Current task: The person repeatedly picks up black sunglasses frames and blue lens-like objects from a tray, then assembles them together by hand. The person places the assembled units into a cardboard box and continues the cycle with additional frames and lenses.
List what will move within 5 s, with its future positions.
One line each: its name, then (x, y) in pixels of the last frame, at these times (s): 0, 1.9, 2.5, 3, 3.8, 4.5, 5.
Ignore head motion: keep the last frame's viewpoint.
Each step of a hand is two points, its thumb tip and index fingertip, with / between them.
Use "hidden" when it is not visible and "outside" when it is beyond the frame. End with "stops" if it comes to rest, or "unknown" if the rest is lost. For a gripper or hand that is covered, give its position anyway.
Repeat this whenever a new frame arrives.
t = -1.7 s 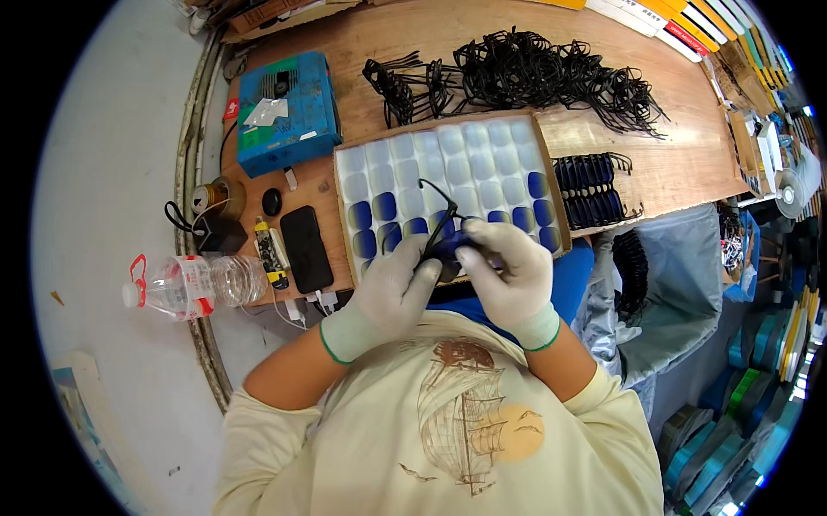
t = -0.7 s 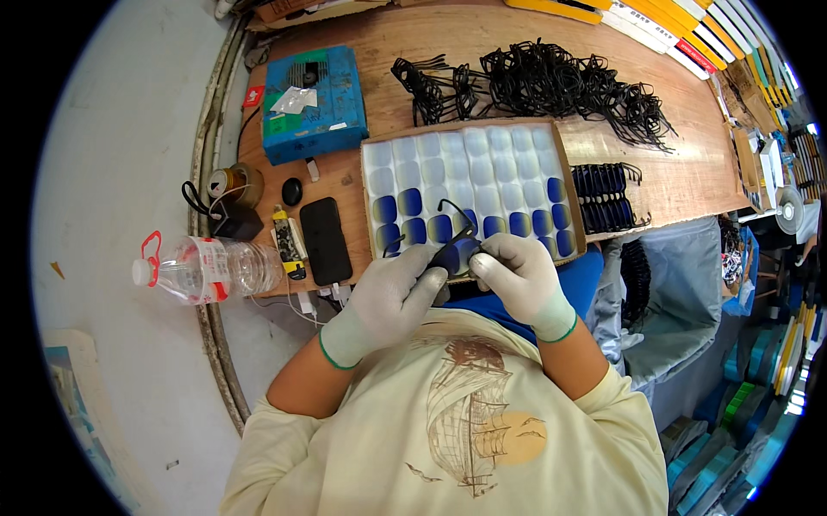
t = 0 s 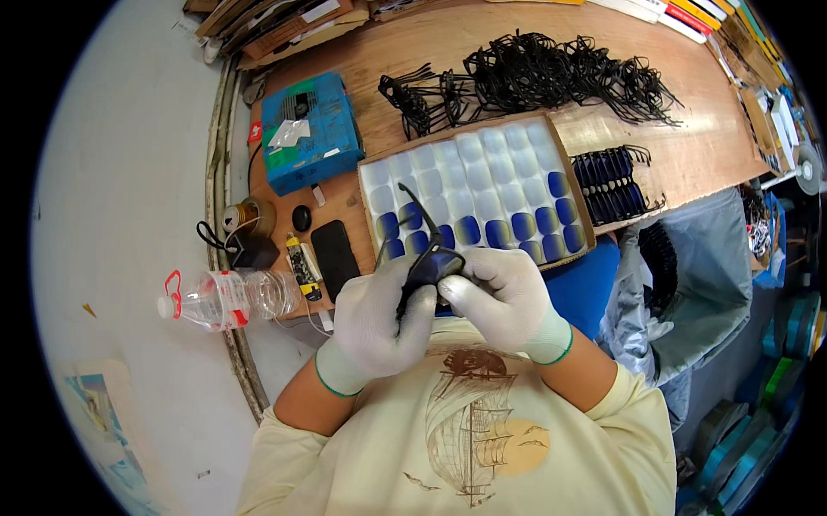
black sunglasses frame: (426, 264) (460, 258) (482, 246) (647, 155) (638, 177) stops
black sunglasses frame: (390, 92) (390, 92) (390, 92) (390, 92) (381, 85) (475, 245) (467, 261)
blue tinted lens: (438, 264) hidden hidden (645, 176) hidden hidden hidden
blue tinted lens: (410, 217) (458, 260) (482, 247) (645, 148) (632, 162) stops
blue tinted lens: (557, 184) (557, 184) (557, 184) (557, 184) (554, 183) (487, 248) (472, 262)
left hand: (427, 290)/(427, 262) (447, 268)/(449, 257) (465, 262)/(464, 262) (386, 84)/(361, 99) (392, 93)/(363, 87) (469, 274)/(471, 258) (458, 284)/(460, 279)
right hand: (445, 286)/(458, 298) (475, 274)/(463, 274) (485, 267)/(490, 260) (644, 168)/(644, 165) (559, 196)/(563, 188) (500, 257)/(502, 237) (492, 266)/(494, 272)

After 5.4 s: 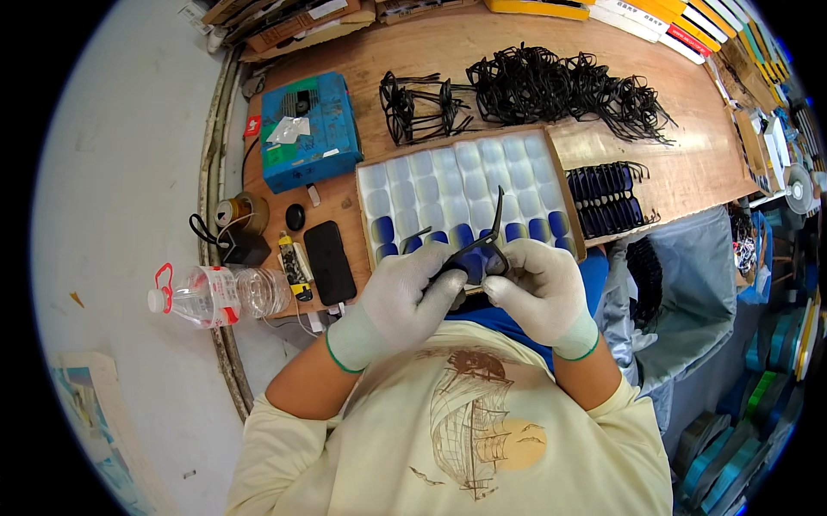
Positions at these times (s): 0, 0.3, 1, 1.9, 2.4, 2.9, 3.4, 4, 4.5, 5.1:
black sunglasses frame: (465, 261) (472, 255) (464, 248) (467, 265) (501, 237) (642, 187) stops
black sunglasses frame: (390, 106) (390, 106) (390, 106) (390, 106) (390, 106) (386, 100) (470, 158) (436, 291) (456, 273) (438, 285)
blue tinted lens: (477, 262) (480, 253) (472, 278) hidden hidden hidden hidden hidden hidden hidden
blue tinted lens: (381, 230) (381, 230) (382, 227) (464, 266) (503, 234) (640, 177) (630, 176) stops
blue tinted lens: (490, 241) (490, 241) (490, 241) (490, 241) (490, 241) (490, 241) (490, 241) (489, 256) (465, 274) (443, 283)
left hand: (454, 279)/(457, 267) (465, 279)/(463, 248) (384, 230)/(367, 218) (447, 278)/(444, 264) (482, 249)/(472, 250) (393, 118)/(369, 116) (461, 182)/(454, 175) (422, 307)/(424, 299) (447, 291)/(453, 278) (428, 303)/(436, 298)
right hand: (489, 278)/(491, 277) (480, 269)/(478, 283) (481, 285)/(473, 232) (485, 278)/(476, 275) (498, 255)/(499, 254) (641, 185)/(645, 185) (489, 253)/(495, 241) (489, 261)/(494, 252) (480, 291)/(477, 269) (465, 292)/(471, 299)

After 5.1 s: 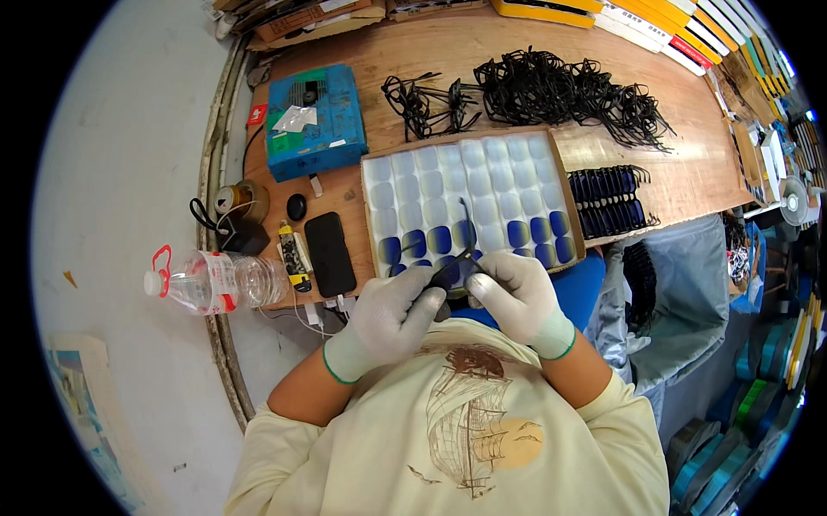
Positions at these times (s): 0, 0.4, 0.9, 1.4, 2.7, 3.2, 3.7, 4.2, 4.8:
black sunglasses frame: (448, 273) (480, 283) (492, 257) (546, 234) (491, 283) (511, 262) (521, 249) (632, 193) (635, 195)
black sunglasses frame: hidden hidden hidden hidden (413, 106) (413, 106) (413, 106) (397, 103) (405, 124)
blue tinted lens: (451, 273) (486, 282) (486, 260) (544, 263) hidden hidden hidden hidden hidden
blue tinted lens: (464, 235) (464, 235) (464, 235) (458, 234) (481, 280) (513, 261) (520, 250) (629, 183) (630, 179)
left hand: (435, 293)/(442, 288) (463, 297)/(468, 281) (476, 282)/(475, 253) (460, 249)/(443, 223) (488, 277)/(487, 277) (495, 275)/(490, 272) (511, 266)/(513, 253) (412, 101)/(381, 100) (431, 132)/(420, 124)
right hand: (472, 283)/(477, 291) (498, 303)/(506, 288) (486, 276)/(487, 270) (553, 288)/(548, 261) (497, 297)/(492, 293) (513, 279)/(503, 276) (523, 272)/(518, 271) (636, 187)/(633, 198) (546, 226)/(550, 221)

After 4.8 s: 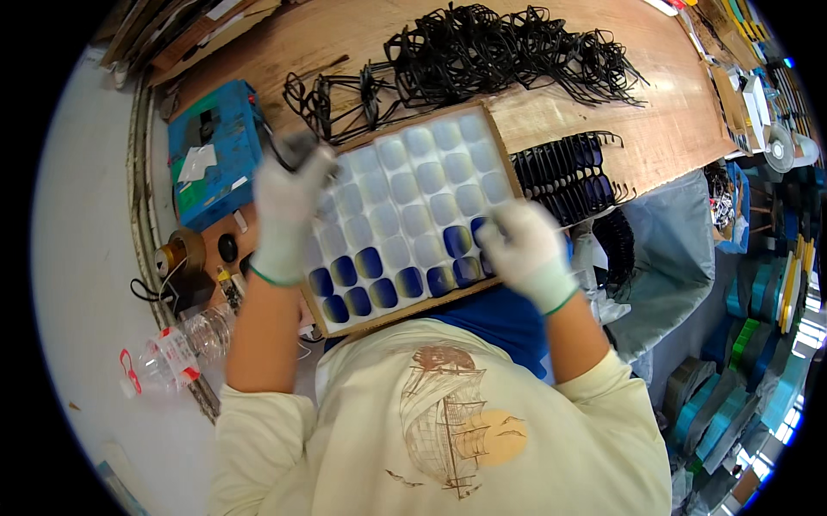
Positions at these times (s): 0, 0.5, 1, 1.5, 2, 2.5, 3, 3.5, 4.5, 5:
black sunglasses frame: (292, 151) (347, 289) (385, 317) (389, 325) (392, 311) (400, 323) (404, 308) (468, 257) (416, 301) (428, 291)
blue tinted lens: (441, 280) (407, 308) (388, 323) (389, 329) (391, 320) (400, 342) (406, 318) (475, 314) hidden hidden
blue tinted lens: (410, 283) (410, 283) hidden hidden hidden hidden hidden (410, 273) (413, 302) (427, 291)
left hand: (326, 149)/(316, 139) (349, 310)/(358, 290) (387, 346)/(396, 328) (383, 358)/(394, 346) (376, 345)/(382, 342) (389, 369)/(392, 336) (395, 348)/(394, 320) (414, 291)/(394, 262) (389, 342)/(395, 322) (406, 342)/(405, 328)
right hand: (489, 228)/(494, 219) (411, 317)/(412, 290) (404, 328)/(393, 321) (407, 329)/(413, 336) (407, 325)/(415, 335) (410, 362)/(413, 348) (417, 336)/(423, 300) (481, 329)/(475, 271) (427, 340)/(417, 340) (423, 342)/(430, 335)

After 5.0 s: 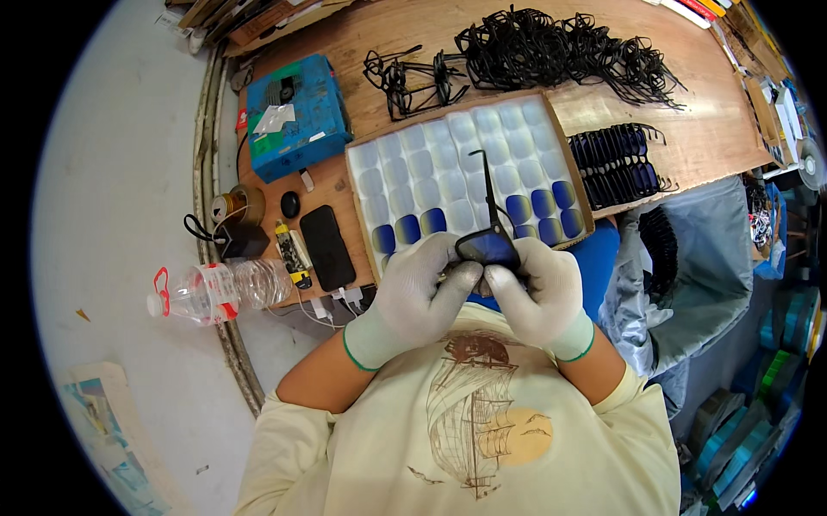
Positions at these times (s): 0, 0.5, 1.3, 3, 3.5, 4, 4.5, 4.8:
black sunglasses frame: (488, 249) (648, 157) stops
black sunglasses frame: (393, 88) (393, 88) (375, 91) (359, 84) (431, 230) (431, 245) (436, 255) (454, 266)
blue tinted lens: (488, 248) (640, 140) stops
blue tinted lens: (518, 209) (518, 209) (518, 209) (518, 209) (511, 211) (439, 247) (440, 255) (458, 263)
left hand: (472, 270)/(472, 260) (487, 245)/(484, 237) (379, 76)/(361, 99) (363, 105)/(363, 103) (430, 242)/(432, 230) (426, 263)/(431, 257) (425, 270)/(431, 269) (439, 287)/(444, 287)
right hand: (489, 271)/(494, 270) (612, 164)/(612, 160) (622, 254)/(615, 251) (593, 242)/(590, 245) (517, 219)/(520, 208) (459, 247)/(458, 234) (460, 258)/(467, 265) (471, 277)/(476, 282)

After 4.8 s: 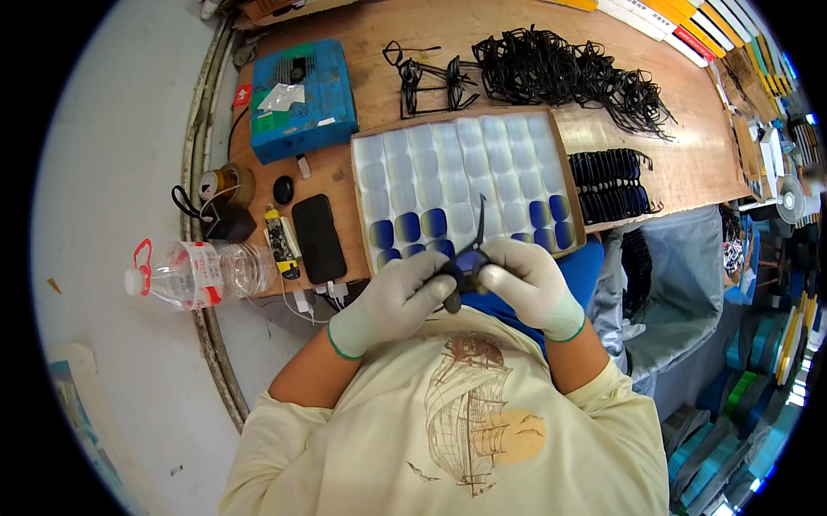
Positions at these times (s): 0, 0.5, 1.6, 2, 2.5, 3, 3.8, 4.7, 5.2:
black sunglasses frame: (463, 264) (442, 267) (432, 244) (430, 249) (441, 240) (472, 244) (467, 268) (467, 244) (648, 173)
blue tinted lens: (468, 262) (448, 266) (434, 239) (437, 248) (447, 236) (492, 265) hidden hidden hidden
blue tinted lens: (433, 222) (433, 222) hidden hidden hidden (434, 227) (462, 267) (473, 241) (652, 165)
left hand: (450, 283)/(450, 285) (429, 289)/(430, 287) (422, 267)/(432, 262) (425, 268)/(427, 253) (437, 265)/(431, 239) (434, 215)/(414, 200) (440, 272)/(444, 258) (455, 255)/(449, 248) (467, 162)/(447, 149)
right hand: (482, 276)/(483, 282) (465, 280)/(471, 286) (450, 249)/(453, 265) (452, 268)/(458, 264) (449, 257)/(446, 260) (503, 283)/(501, 267) (475, 292)/(467, 285) (472, 261)/(477, 256) (636, 176)/(634, 180)

